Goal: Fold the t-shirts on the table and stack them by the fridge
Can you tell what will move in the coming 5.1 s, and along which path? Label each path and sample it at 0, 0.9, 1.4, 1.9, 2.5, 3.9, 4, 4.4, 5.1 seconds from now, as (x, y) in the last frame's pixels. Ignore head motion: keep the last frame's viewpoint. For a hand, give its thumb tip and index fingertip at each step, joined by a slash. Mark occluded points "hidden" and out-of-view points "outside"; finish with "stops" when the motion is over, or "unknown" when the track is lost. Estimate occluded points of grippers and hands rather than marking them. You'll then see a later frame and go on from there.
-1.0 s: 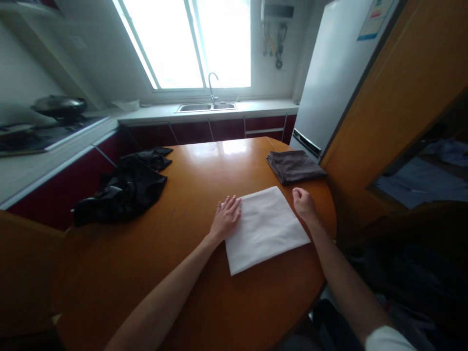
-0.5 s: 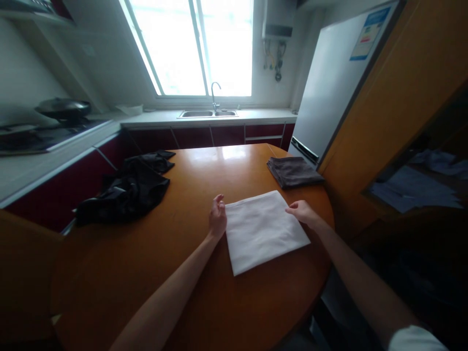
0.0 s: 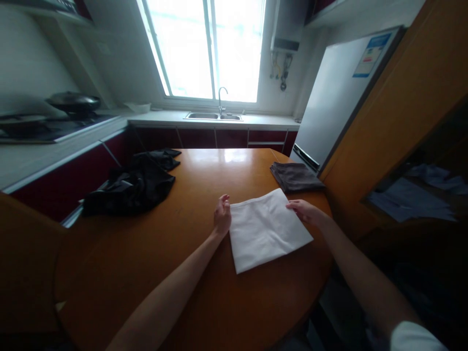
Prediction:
folded white t-shirt: (268, 228) (305, 184) (322, 164) (299, 171) (295, 176) stops
left hand: (226, 201)/(229, 196) (295, 196)/(293, 196) (296, 179)/(292, 170) (279, 177)/(277, 167) (279, 177)/(277, 168) (286, 174)/(284, 168) (274, 175)/(272, 170) (225, 198)/(224, 192) (219, 211)/(215, 201)

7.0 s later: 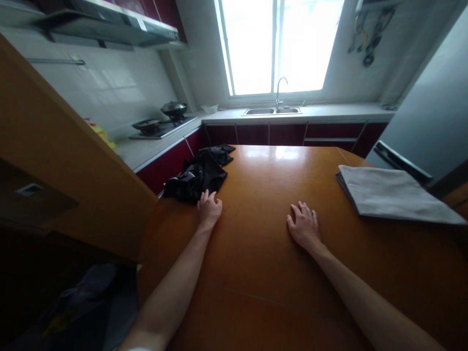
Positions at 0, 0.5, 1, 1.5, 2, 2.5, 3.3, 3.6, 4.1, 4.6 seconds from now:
black Nike t-shirt: (203, 175) (225, 186) (255, 192) (269, 195) (276, 194) (279, 190) (273, 194) (266, 196) (267, 191) (277, 206)
left hand: (216, 200)/(215, 192) (253, 208)/(258, 204) (257, 212)/(264, 209) (253, 208)/(257, 209) (241, 200)/(241, 186) (241, 204)/(241, 193) (238, 200)/(235, 195) (220, 199)/(217, 199) (240, 220)/(243, 212) (241, 208)/(245, 205)
right hand: (289, 216)/(292, 206) (289, 215)/(292, 205) (291, 210)/(290, 202) (297, 206)/(297, 202) (286, 219)/(285, 212) (281, 220)/(279, 215) (282, 219)/(280, 218) (303, 207)/(300, 212) (272, 228)/(270, 227) unknown

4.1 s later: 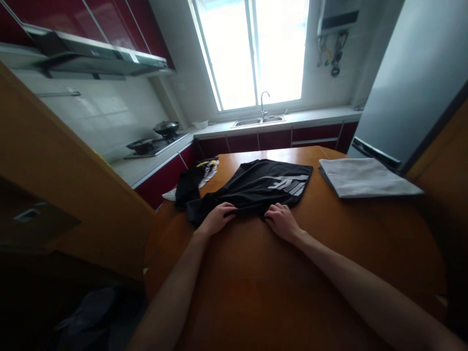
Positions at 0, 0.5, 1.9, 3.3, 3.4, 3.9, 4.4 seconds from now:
black Nike t-shirt: (257, 188) (267, 199) (265, 211) (280, 223) (278, 224) (277, 228) (272, 234)
left hand: (236, 216)/(239, 210) (235, 205)/(239, 202) (229, 215)/(236, 205) (223, 238)/(237, 219) (212, 237)/(227, 218) (237, 248)/(241, 230) (236, 190)/(239, 189)

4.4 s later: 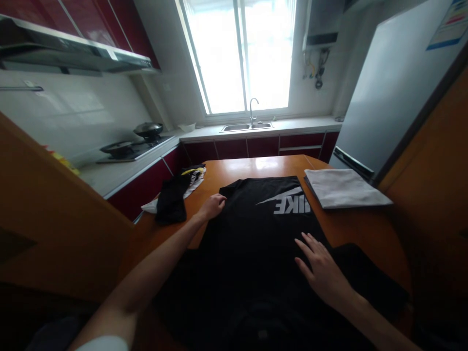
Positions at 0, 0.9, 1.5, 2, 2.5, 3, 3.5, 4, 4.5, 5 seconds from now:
black Nike t-shirt: (260, 246) (258, 237) (260, 236) (258, 244) (261, 240) (261, 247) (260, 243) stops
left hand: (224, 201)/(227, 199) (234, 184)/(231, 178) (232, 295)/(241, 266) (190, 276)/(191, 256) (161, 275)/(155, 275) (201, 278)/(207, 258) (221, 264)/(222, 243) (219, 261)/(217, 240) (230, 268)/(227, 243) (232, 259)/(228, 238)
right hand: (298, 257)/(295, 240) (300, 248)/(300, 230) (288, 279)/(279, 256) (290, 294)/(284, 269) stops

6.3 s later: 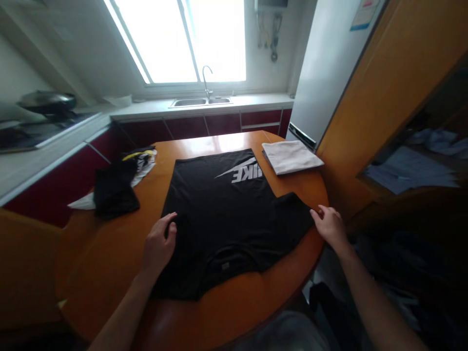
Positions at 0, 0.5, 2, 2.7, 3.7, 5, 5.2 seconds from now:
left hand: (174, 223)/(178, 214) (168, 223)/(171, 217) (167, 226)/(171, 221) (160, 226)/(165, 221) (158, 268)/(164, 258) (165, 282)/(171, 273) (163, 299)/(171, 292)
right hand: (312, 209)/(315, 206) (300, 203)/(299, 199) (285, 186)/(280, 177) (267, 202)/(263, 190) (273, 222)/(265, 210) (263, 226)/(257, 214) (274, 240)/(270, 236)

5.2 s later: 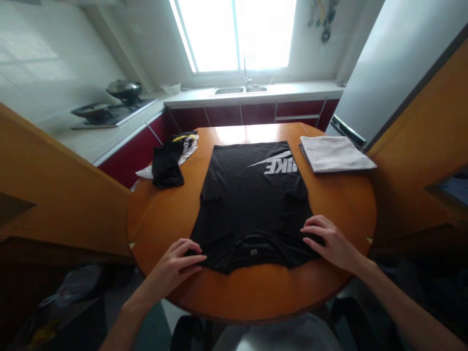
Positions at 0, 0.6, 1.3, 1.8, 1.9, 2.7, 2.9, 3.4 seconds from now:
black Nike t-shirt: (254, 200) (254, 201) (256, 224) (256, 208) (256, 204) (254, 199) stops
left hand: (199, 262)/(206, 258) (186, 255)/(209, 245) (189, 289)/(193, 295) (202, 210)/(202, 207) (207, 206)/(206, 203) (212, 198)/(210, 197) (211, 198)/(210, 196) (231, 213)/(231, 199)
right hand: (306, 238)/(301, 233) (322, 249)/(305, 241) (339, 265)/(332, 270) (304, 195)/(302, 192) (298, 193)/(299, 192) (294, 185)/(293, 185) (294, 184)/(292, 184) (281, 205)/(281, 192)

